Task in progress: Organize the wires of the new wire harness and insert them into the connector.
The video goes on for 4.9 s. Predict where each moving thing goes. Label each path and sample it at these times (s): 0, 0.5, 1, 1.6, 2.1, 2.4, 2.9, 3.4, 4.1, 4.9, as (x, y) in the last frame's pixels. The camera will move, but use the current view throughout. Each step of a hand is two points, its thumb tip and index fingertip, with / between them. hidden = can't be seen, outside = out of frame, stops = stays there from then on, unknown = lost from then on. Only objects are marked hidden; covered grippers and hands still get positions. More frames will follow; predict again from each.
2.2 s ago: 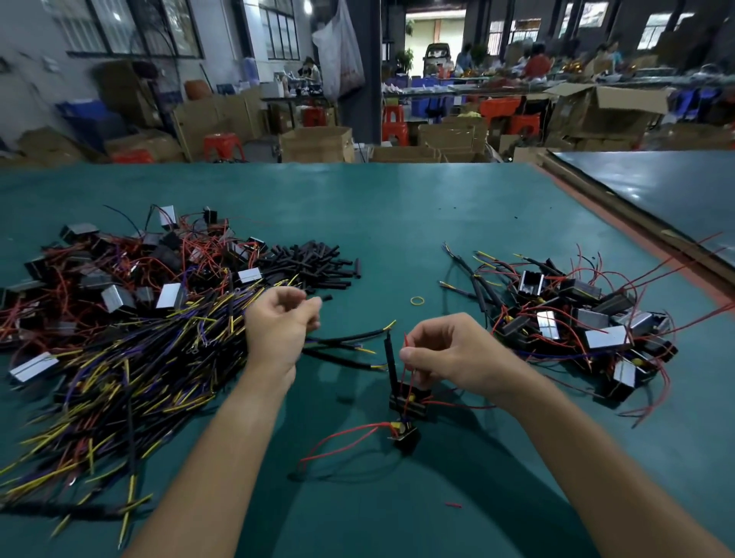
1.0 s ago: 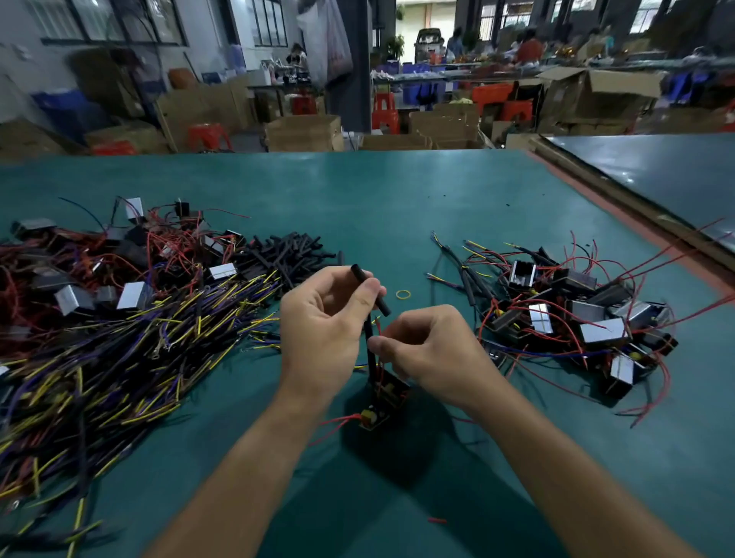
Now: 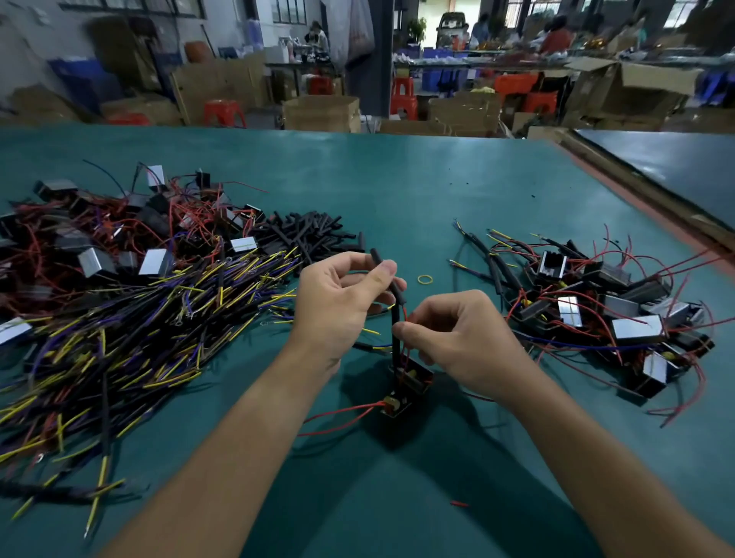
black circuit module with red wires: (413, 377) (414, 375) (412, 376) (408, 382) (413, 350) (422, 358) (431, 357) (427, 363) stops
short black sleeve tube: (388, 277) (398, 287) (404, 310) (416, 336) (403, 311) (418, 301) (422, 310) (426, 319) (421, 332) (415, 337)
left hand: (391, 264)/(389, 270) (408, 278)/(403, 283) (415, 301)/(407, 304) (413, 376)/(410, 361) (405, 330)/(409, 329) (420, 347)/(417, 346) (415, 334)/(425, 333) (426, 341)/(416, 350) (311, 294)/(288, 266) (319, 227)/(315, 222)
right hand: (391, 324)/(408, 342) (393, 321)/(410, 342) (422, 344)/(403, 318) (420, 296)/(426, 314) (407, 325)/(408, 313) (402, 322)/(411, 326) (416, 308)/(421, 312) (427, 297)/(431, 307) (422, 301)/(429, 316) (411, 309)/(420, 323)

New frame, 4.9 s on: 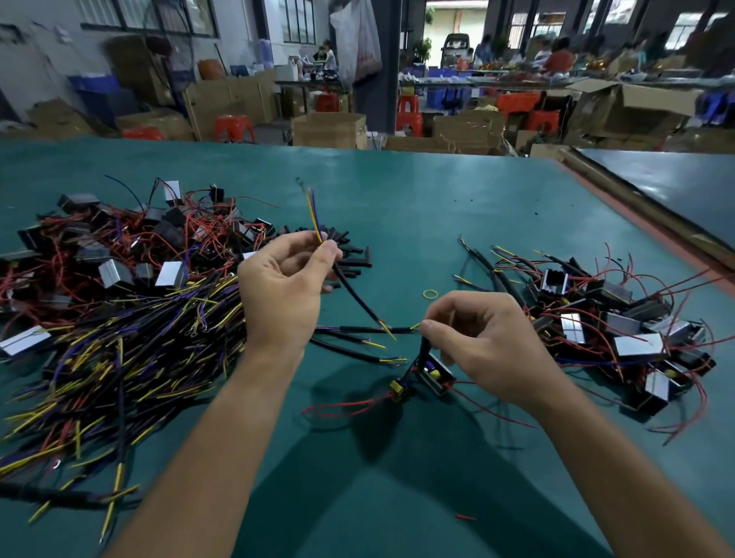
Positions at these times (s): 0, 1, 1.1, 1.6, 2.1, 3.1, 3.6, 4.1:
black-sleeved yellow and purple wire harness: (342, 280) (379, 294) (379, 292) (430, 253) (492, 230) (506, 253) (513, 266) (515, 269)
left hand: (332, 243)/(329, 238) (358, 260)/(354, 270) (358, 257)/(355, 267) (398, 270)/(394, 270) (450, 324)/(444, 321) (435, 295)/(431, 319) (435, 312)/(433, 313) (435, 310)/(430, 307)
right hand: (420, 323)/(429, 338) (429, 308)/(427, 325) (434, 314)/(426, 327) (440, 335)/(439, 321) (454, 304)/(463, 298) (438, 317)/(446, 301) (442, 313)/(440, 308) (446, 325)/(440, 305)

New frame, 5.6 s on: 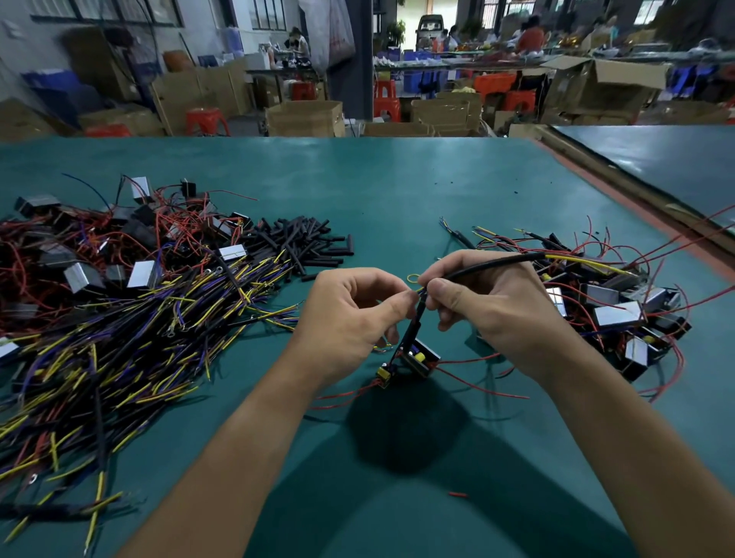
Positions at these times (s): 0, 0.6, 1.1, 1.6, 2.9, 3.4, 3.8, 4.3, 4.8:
black circuit module with red wires: (418, 359) (418, 357) (417, 360) (413, 373) stops
short black sleeve tube: (415, 323) (415, 318) (422, 319) (415, 348) (416, 350) (416, 350) (414, 346) (415, 345) (420, 350)
black-sleeved yellow and purple wire harness: (511, 259) (512, 259) (549, 241) (532, 250) (505, 244) (503, 249) (498, 248) (496, 253) (507, 256)
left hand: (412, 291)/(412, 303) (406, 285)/(409, 298) (416, 315)/(421, 303) (411, 324)/(408, 314) (416, 315)/(415, 315) (416, 315)/(413, 311) (414, 314)/(415, 308) (414, 315)/(421, 308) (422, 315)/(420, 317)
right hand: (428, 282)/(422, 285) (429, 276)/(423, 277) (458, 259)/(473, 260) (445, 277)/(446, 281) (428, 296)/(427, 294) (422, 300)/(424, 297) (423, 303)/(420, 309) (419, 310)/(426, 319) (420, 314)/(426, 319)

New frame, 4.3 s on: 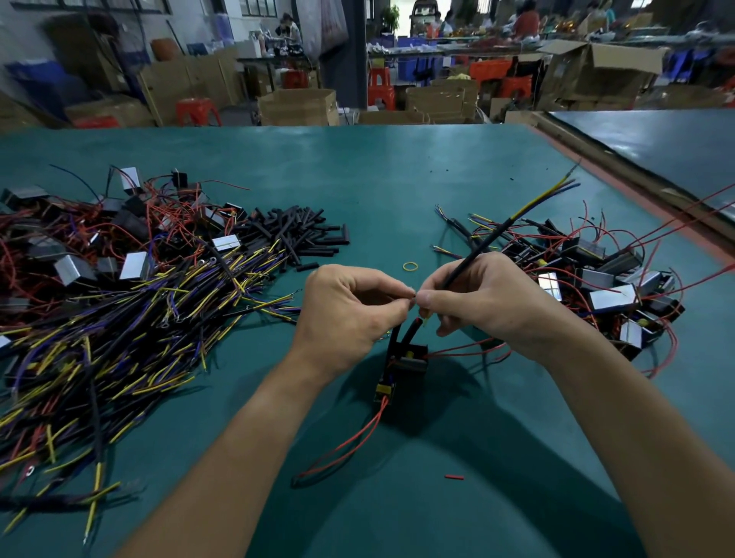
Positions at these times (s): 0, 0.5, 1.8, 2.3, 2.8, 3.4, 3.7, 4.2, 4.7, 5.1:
black circuit module with red wires: (409, 359) (410, 361) (407, 359) (407, 356) (405, 358) (405, 358) (405, 357) (401, 364) (402, 351) (391, 351)
short black sleeve tube: (411, 331) (415, 336) (411, 330) (413, 329) (417, 339) (420, 340) (421, 341) (421, 351) (420, 337) (411, 334)
black-sleeved yellow and purple wire harness: (491, 237) (502, 240) (495, 254) (498, 263) (508, 298) (425, 233) (423, 245) (427, 241) (482, 245) (506, 255)
left hand: (409, 301)/(417, 295) (417, 302)/(415, 303) (407, 294)/(408, 298) (402, 293)/(410, 298) (403, 294)/(411, 300) (415, 303)/(417, 305) (421, 297)/(423, 306) (419, 313)/(424, 319) (407, 285)/(411, 289) (399, 280)/(403, 289)
right hand: (414, 297)/(421, 305) (416, 300)/(421, 305) (415, 291)/(416, 297) (412, 295)/(411, 299) (432, 305)/(413, 301) (418, 287)/(424, 302) (422, 298)/(421, 296) (423, 287)/(413, 287) (424, 263)/(435, 272) (418, 262)/(417, 267)

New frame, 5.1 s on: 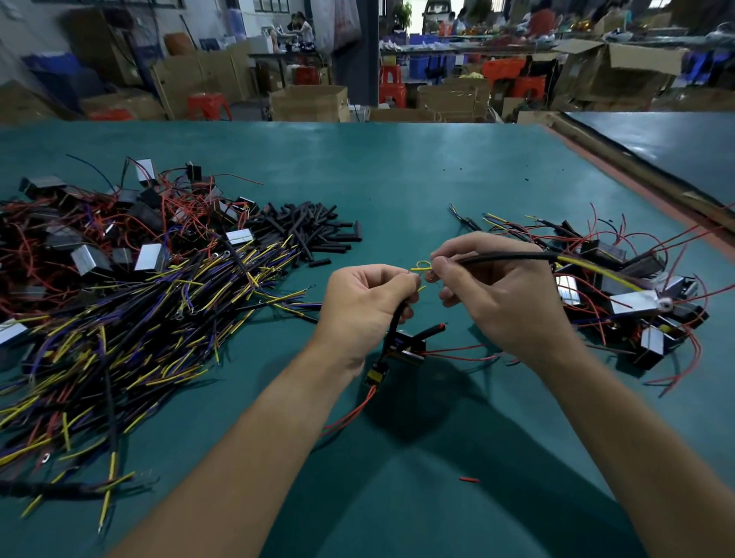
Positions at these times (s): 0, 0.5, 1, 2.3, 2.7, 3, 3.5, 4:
short black sleeve tube: (427, 334) (423, 335) (410, 330) (411, 331) (411, 332) (413, 335) (410, 327) (409, 326)
black-sleeved yellow and purple wire harness: (528, 255) (526, 250) (516, 246) (503, 258) (468, 249) (464, 232) (440, 222) (471, 218)
left hand: (416, 278)/(420, 287) (423, 277)/(425, 284) (416, 277)/(419, 286) (429, 292)/(429, 297) (425, 288)/(425, 299) (427, 276)/(433, 303) (418, 273)/(428, 289) (420, 276)/(430, 292)
right hand: (436, 261)/(436, 266) (436, 263)/(433, 268) (440, 259)/(438, 268) (433, 304)/(434, 291) (429, 288)/(428, 298) (431, 283)/(431, 295) (426, 279)/(445, 297) (438, 266)/(437, 284)

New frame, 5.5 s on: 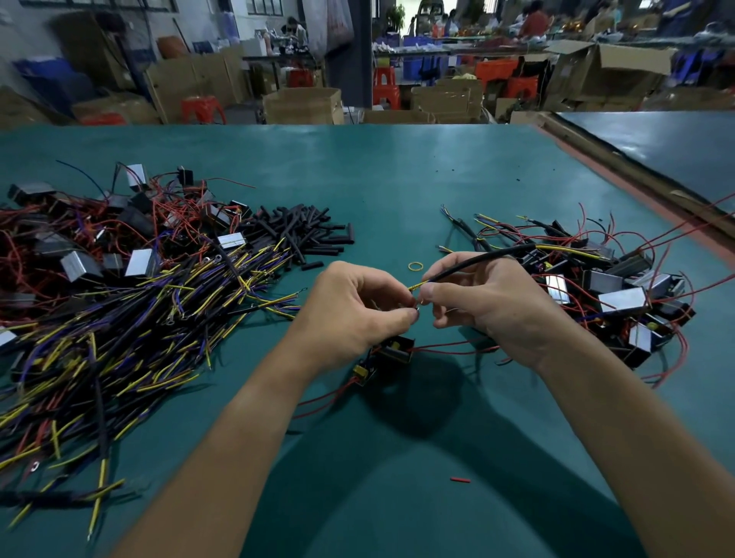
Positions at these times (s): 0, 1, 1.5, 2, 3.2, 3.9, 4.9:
left hand: (417, 313)/(415, 313) (423, 302)/(416, 310) (410, 305)/(416, 307) (423, 313)/(420, 313) (424, 317)/(430, 312) stops

